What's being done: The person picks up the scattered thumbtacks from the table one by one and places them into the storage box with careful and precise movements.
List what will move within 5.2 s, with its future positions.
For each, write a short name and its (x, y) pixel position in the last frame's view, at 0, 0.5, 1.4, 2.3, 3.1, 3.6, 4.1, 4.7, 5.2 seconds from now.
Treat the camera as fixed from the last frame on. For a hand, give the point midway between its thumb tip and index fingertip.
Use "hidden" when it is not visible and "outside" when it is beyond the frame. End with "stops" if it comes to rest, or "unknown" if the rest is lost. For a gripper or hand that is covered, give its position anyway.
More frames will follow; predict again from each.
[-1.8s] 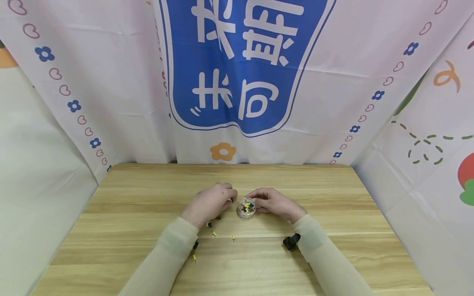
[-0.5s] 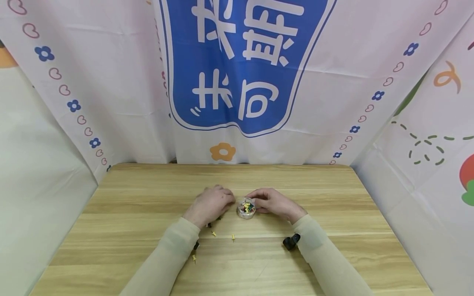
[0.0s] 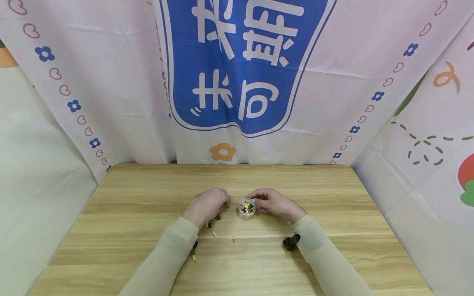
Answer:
left hand: (219, 207) (221, 205) (240, 205) (228, 233) (228, 239) (239, 214) (238, 204) (226, 207) (217, 223)

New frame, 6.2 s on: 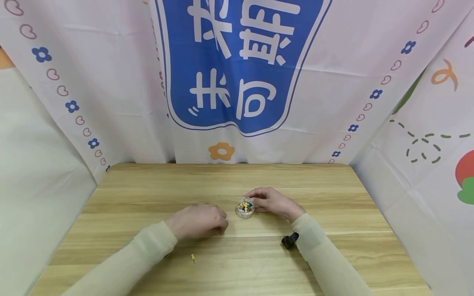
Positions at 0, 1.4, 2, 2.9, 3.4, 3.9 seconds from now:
yellow thumbtack: (193, 257) (193, 257) (193, 257) (193, 257) (197, 257) (216, 243)
left hand: (212, 231) (240, 205) (220, 215) (187, 261) (188, 256) (210, 242)

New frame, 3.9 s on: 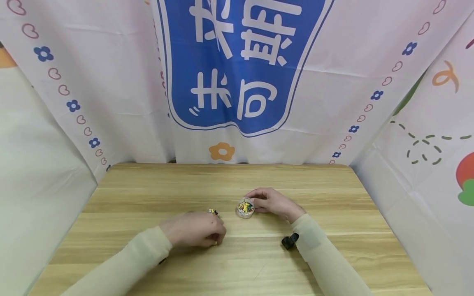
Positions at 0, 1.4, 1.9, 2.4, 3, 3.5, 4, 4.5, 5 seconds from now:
left hand: (210, 242) (233, 202) (213, 203) (208, 212) (214, 207) (234, 205) (231, 203) (213, 210) (211, 214)

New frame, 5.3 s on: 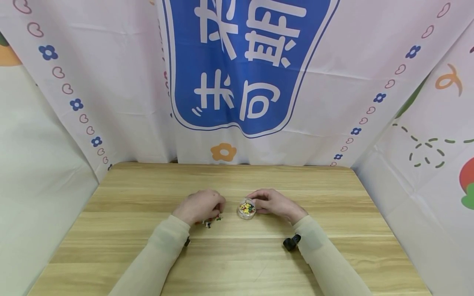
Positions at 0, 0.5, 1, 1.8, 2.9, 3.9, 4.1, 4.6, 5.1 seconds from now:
left hand: (212, 213) (218, 211) (236, 206) (216, 204) (207, 208) (238, 206) (235, 204) (215, 207) (202, 213)

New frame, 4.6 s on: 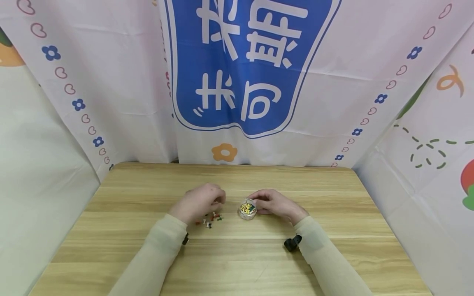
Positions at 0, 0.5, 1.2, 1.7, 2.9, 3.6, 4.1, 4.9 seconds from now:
left hand: (216, 207) (203, 213) (212, 206) (229, 206) (218, 204) (209, 214) (209, 216) (223, 207)

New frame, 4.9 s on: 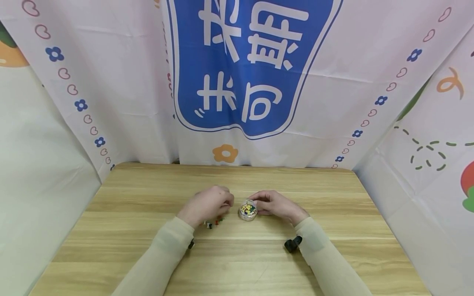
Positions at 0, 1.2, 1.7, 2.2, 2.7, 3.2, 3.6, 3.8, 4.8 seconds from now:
left hand: (224, 208) (228, 207) (216, 215) (213, 216) (220, 210) (231, 204) (238, 206) (239, 205) (215, 219)

